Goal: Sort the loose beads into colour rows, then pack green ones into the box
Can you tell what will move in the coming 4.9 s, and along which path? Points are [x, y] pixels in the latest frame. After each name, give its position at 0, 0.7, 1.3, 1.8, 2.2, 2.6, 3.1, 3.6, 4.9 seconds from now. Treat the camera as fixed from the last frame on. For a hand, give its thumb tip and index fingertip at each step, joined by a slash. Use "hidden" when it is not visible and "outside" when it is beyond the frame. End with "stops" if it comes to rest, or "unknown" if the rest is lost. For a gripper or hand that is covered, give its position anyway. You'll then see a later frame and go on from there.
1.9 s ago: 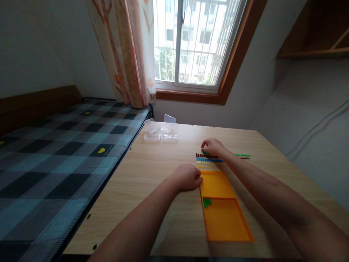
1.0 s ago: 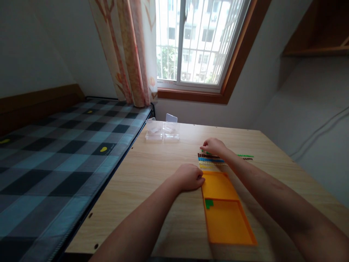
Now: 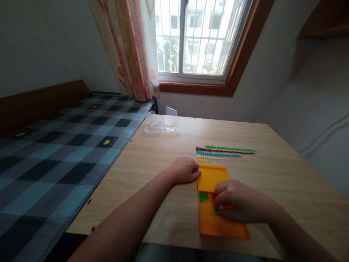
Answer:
green bead: [215, 213] [208, 205] [204, 199] hidden hidden hidden hidden hidden hidden
green bead: hidden hidden hidden hidden [207, 145] [207, 145] [207, 145] [205, 145] [209, 194]
right hand: [219, 213]/[219, 216] [213, 206]/[214, 212] [210, 201]/[207, 203] [222, 173]/[215, 173] [231, 156]/[231, 144] [226, 147]/[222, 145] [209, 144]/[207, 143] [206, 144]/[205, 145] [215, 198]/[214, 201]

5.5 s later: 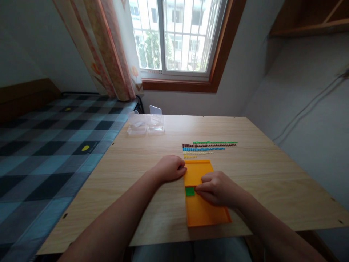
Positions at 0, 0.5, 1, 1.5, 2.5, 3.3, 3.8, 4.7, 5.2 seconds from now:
green bead: hidden [194, 143] [194, 143] [194, 143] [194, 142] [204, 194] [201, 199] [195, 193] [196, 194]
right hand: [200, 191]/[202, 196] [201, 191]/[204, 196] [202, 191]/[203, 196] [203, 153]/[200, 154] [193, 140]/[192, 140] [207, 194]/[203, 195] [204, 199]/[200, 201] [200, 197]/[196, 198] [202, 196]/[199, 199]

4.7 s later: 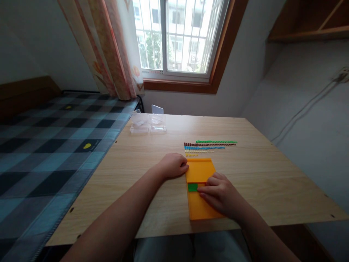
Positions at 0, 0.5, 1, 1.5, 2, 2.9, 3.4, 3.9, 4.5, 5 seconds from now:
green bead: hidden [197, 142] [197, 142] [197, 142] [197, 141] [195, 141] [202, 133] [206, 191] [201, 187] [199, 185]
right hand: [202, 193]/[198, 193] [204, 191]/[201, 195] [203, 191]/[200, 193] [206, 147]/[204, 148] [198, 141]/[197, 141] [196, 140]/[194, 141] [202, 133]/[201, 134] [208, 192]/[207, 196] [205, 190]/[202, 194] [204, 189]/[201, 192]

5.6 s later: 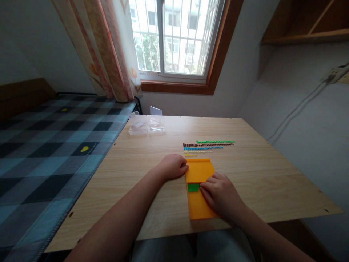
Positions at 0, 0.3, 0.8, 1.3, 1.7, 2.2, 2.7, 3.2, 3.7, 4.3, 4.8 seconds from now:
left hand: [187, 167]/[182, 170] [187, 167]/[181, 171] [186, 168]/[181, 172] [196, 182]/[190, 180] [199, 195]/[199, 186] [196, 192]/[200, 192] [195, 191]/[201, 190] [199, 181]/[197, 178] [186, 156]/[181, 163] stops
right hand: [202, 187]/[203, 193] [206, 180]/[206, 184] [204, 135]/[202, 137] [212, 145]/[213, 147] [211, 146]/[213, 149] [210, 143]/[211, 147] [210, 143]/[207, 146] [206, 134]/[203, 137] [197, 141]/[196, 141] [198, 142]/[197, 142] [200, 138]/[199, 139]

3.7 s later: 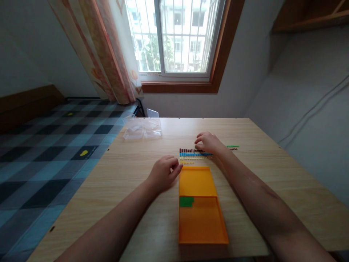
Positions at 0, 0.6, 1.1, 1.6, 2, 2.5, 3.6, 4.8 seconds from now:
green bead: hidden hidden hidden hidden [208, 146] [207, 147] [207, 213] [198, 209]
left hand: [181, 165]/[174, 172] [181, 164]/[174, 172] [180, 164]/[174, 172] [179, 164]/[171, 172] [180, 164]/[171, 171] [180, 165]/[171, 172] [185, 176]/[177, 180] [185, 179]/[179, 183]
right hand: [196, 145]/[195, 145] [197, 147]/[196, 147] [200, 142]/[198, 143] [212, 143]/[209, 142] [209, 147]/[206, 145] [210, 148]/[207, 147] [211, 212]/[207, 217] [204, 215]/[198, 215]

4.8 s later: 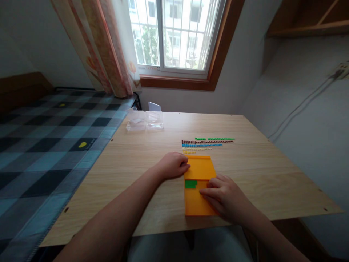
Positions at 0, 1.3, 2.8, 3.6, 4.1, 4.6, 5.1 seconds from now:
left hand: [188, 167]/[182, 170] [188, 168]/[182, 170] [188, 168]/[182, 170] [188, 168]/[182, 170] [187, 168]/[181, 170] [184, 169]/[179, 170] [181, 165]/[174, 169]
right hand: [206, 194]/[201, 195] [204, 190]/[199, 191] [199, 188]/[201, 192] [200, 189]/[199, 190] [199, 188]/[199, 190] [211, 168]/[212, 174] [200, 134]/[200, 134]

